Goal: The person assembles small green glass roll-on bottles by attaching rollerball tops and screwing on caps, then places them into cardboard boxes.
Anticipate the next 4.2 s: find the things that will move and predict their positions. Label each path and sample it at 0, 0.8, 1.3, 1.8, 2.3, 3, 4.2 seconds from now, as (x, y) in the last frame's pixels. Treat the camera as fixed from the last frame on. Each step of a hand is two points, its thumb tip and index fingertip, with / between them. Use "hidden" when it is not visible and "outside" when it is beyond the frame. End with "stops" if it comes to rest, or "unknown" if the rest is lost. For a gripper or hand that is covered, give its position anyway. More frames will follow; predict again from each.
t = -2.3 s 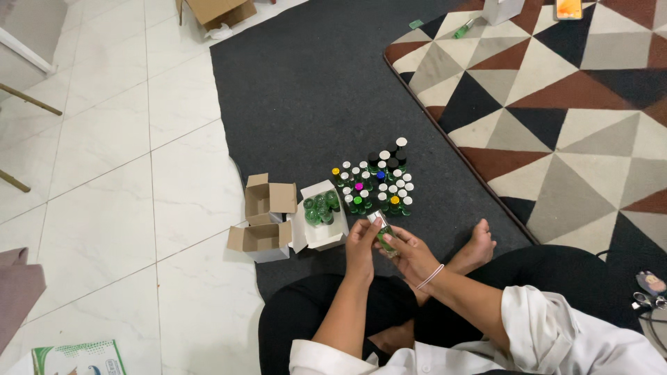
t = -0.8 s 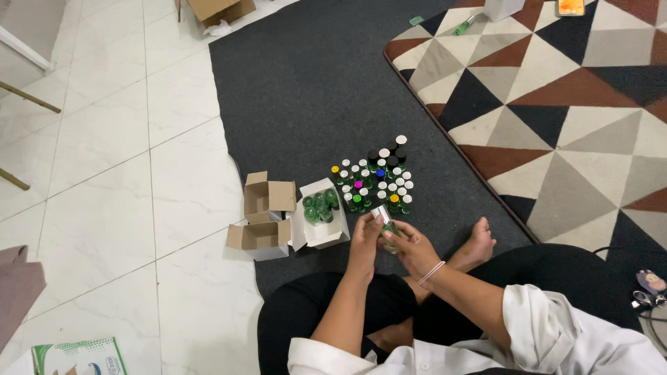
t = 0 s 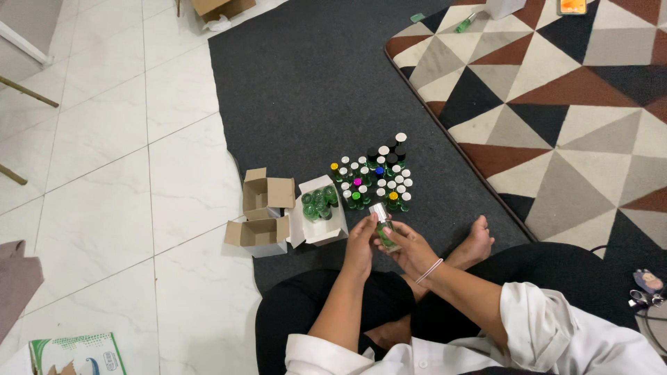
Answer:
shiny silver bottle cap: (378, 213) (377, 218) (374, 227) (371, 235) hidden hidden hidden
left hand: (377, 214)/(384, 219) (379, 214)/(378, 208) (369, 215)/(375, 204) (369, 218)/(372, 222) (387, 219)/(386, 214) stops
right hand: (381, 230)/(380, 221) (379, 234)/(380, 225) (388, 224)/(382, 236) (387, 231)/(379, 230) (382, 236)/(386, 214) (388, 222)/(377, 223) (382, 233)/(382, 220)

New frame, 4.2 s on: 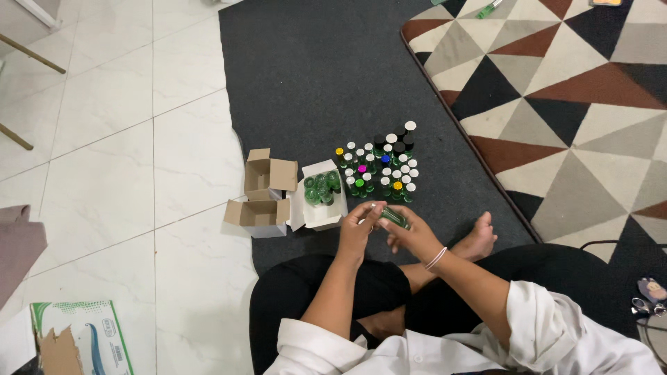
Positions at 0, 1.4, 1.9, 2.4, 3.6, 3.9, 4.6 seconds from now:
right hand: (380, 222)/(382, 208) (380, 219)/(381, 208) (385, 210)/(381, 209) (383, 219)/(385, 210) (388, 216)/(383, 222) stops

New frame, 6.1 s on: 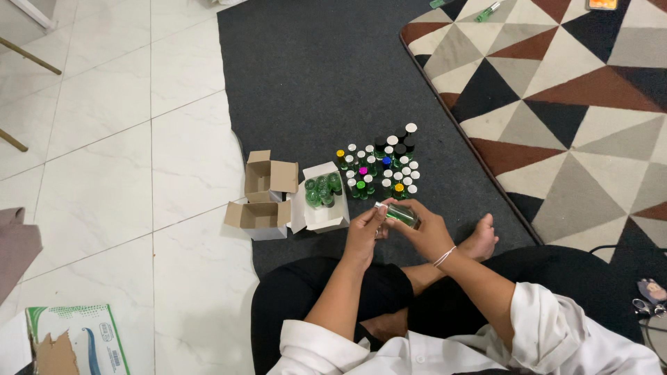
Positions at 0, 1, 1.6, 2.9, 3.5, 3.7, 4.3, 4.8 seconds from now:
right hand: (387, 222)/(395, 204) (389, 219)/(397, 203) (389, 217)/(382, 216) (391, 218)/(384, 211) (386, 224)/(387, 209) (393, 218)/(386, 216) (387, 224)/(391, 204) (387, 223)/(385, 214)

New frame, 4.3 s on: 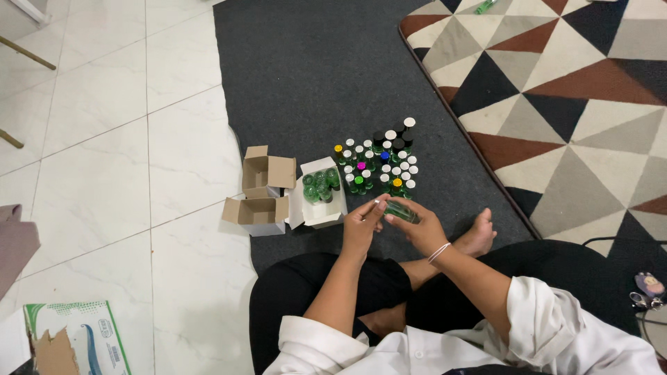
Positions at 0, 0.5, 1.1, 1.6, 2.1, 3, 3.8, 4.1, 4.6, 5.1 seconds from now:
right hand: (384, 219)/(388, 199) (385, 217)/(383, 209) (387, 218)/(390, 201) (388, 210)/(380, 210) (382, 219)/(391, 199) (391, 211)/(388, 211) (389, 213)/(384, 213) (393, 208)/(384, 208) (389, 218)/(383, 210) (393, 208)/(387, 203)

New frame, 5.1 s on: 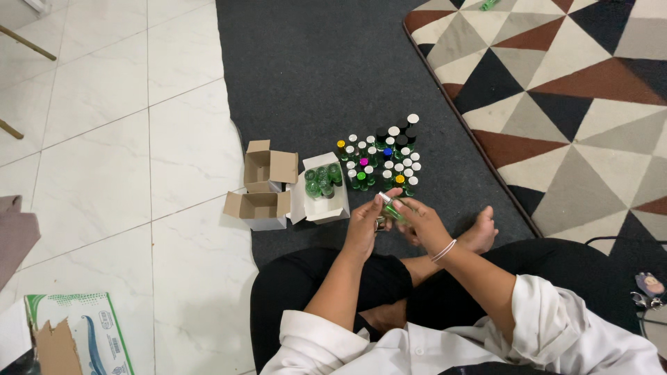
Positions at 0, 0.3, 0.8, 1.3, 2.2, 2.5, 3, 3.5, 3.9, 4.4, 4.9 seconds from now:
right hand: (395, 204)/(390, 199) (384, 217)/(387, 198) (392, 209)/(383, 207) (384, 216)/(390, 198) (386, 216)/(392, 191) (385, 216)/(385, 203) (387, 214)/(394, 196) (384, 216)/(392, 199) (391, 212)/(385, 205) (384, 216)/(389, 201) (392, 208)/(383, 207)

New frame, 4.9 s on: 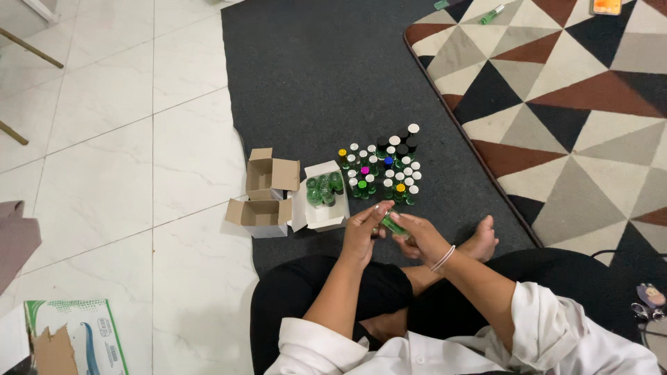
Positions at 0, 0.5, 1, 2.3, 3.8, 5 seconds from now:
right hand: (394, 218)/(384, 217) (384, 228)/(391, 217) (391, 219)/(386, 216) (389, 226)/(397, 210) (385, 229)/(393, 215) (383, 231)/(392, 221)

